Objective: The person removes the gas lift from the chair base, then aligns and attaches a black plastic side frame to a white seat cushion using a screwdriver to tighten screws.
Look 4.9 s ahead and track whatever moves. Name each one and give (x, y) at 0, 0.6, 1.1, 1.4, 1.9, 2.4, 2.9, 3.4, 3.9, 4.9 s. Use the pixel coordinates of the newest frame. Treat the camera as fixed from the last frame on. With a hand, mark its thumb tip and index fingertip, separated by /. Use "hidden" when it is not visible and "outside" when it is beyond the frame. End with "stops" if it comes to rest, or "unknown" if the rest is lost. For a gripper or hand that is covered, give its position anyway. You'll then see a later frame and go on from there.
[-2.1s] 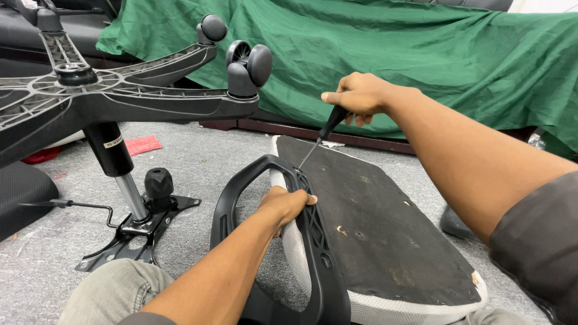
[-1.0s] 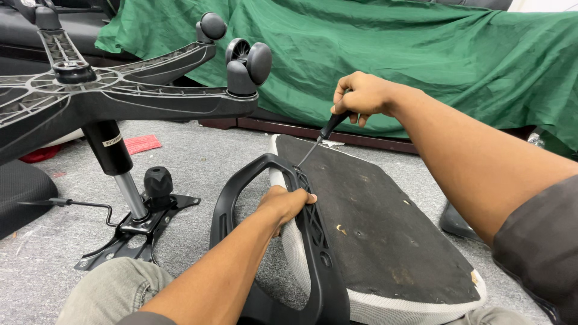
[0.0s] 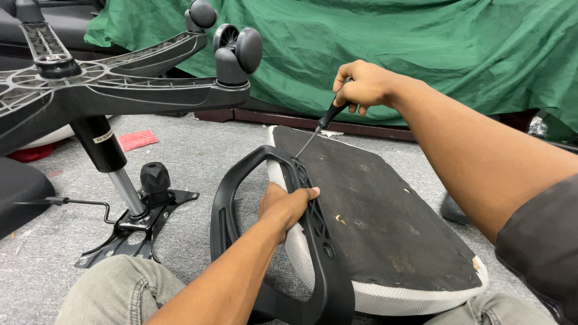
right hand: (339, 100)/(339, 97) (338, 99)/(336, 93) (341, 99)/(333, 93) (342, 99)/(329, 95) (342, 100)/(329, 95) (342, 100)/(329, 95) (342, 99)/(329, 95) (331, 99)/(325, 94) (323, 93)/(329, 92) (332, 92)/(347, 103)

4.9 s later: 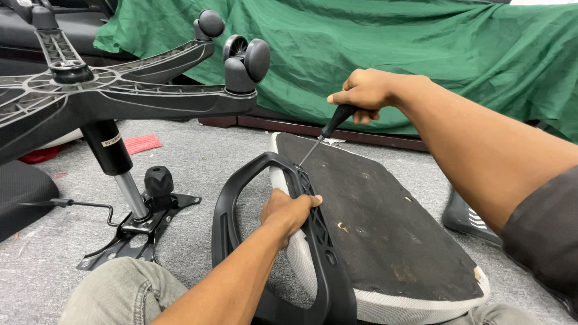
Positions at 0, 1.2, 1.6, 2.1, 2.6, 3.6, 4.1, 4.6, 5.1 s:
right hand: (336, 101)/(351, 111) (342, 113)/(342, 113) (340, 112)/(341, 112) (340, 113)/(341, 111) (338, 111)/(342, 113) (337, 111)/(341, 107) (334, 110)/(338, 106) (330, 106)/(343, 110) (339, 114)/(341, 110)

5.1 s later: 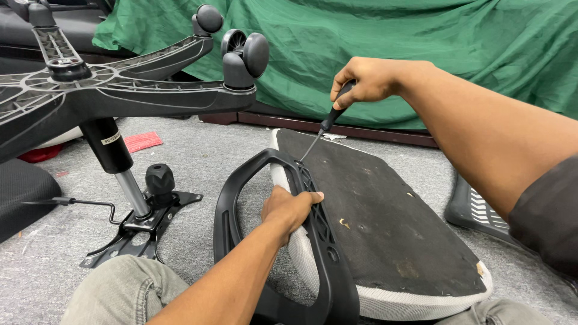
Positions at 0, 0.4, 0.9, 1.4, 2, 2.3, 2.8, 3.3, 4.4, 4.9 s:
right hand: (340, 110)/(341, 106) (328, 104)/(341, 104) (333, 103)/(333, 96) (331, 98)/(345, 103) (322, 92)/(342, 102) (325, 97)/(333, 100) (336, 108)/(341, 103) (338, 107)/(348, 108) (333, 106)/(342, 106) (339, 105)/(351, 108)

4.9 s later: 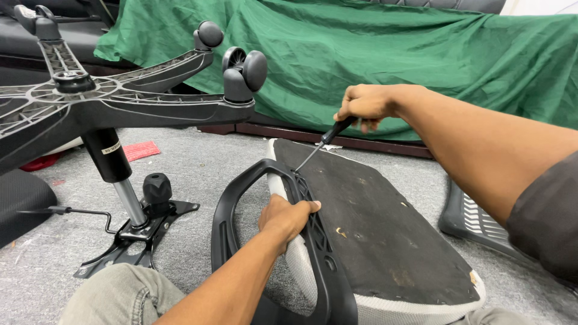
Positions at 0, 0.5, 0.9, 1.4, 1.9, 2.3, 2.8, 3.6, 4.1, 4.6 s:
right hand: (336, 116)/(347, 119) (327, 111)/(341, 116) (327, 116)/(332, 118) (327, 113)/(334, 114) (323, 109)/(338, 115) (332, 120)/(335, 119) (324, 117)/(327, 115) (325, 116)/(327, 116) (323, 114)/(338, 117) (335, 118)/(336, 111)

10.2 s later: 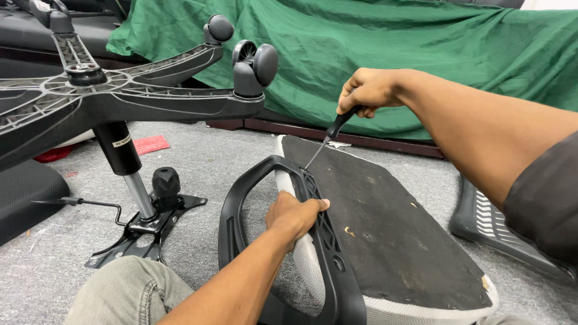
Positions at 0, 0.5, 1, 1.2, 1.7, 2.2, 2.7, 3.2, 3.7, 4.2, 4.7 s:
right hand: (340, 110)/(346, 112) (334, 111)/(349, 116) (343, 120)/(349, 123) (341, 120)/(347, 125) (333, 109)/(332, 111) (344, 56)/(339, 84) (339, 68)/(336, 85) (340, 71)/(344, 90) (335, 75)/(336, 88) (330, 103)/(336, 106) (323, 123)/(342, 114)

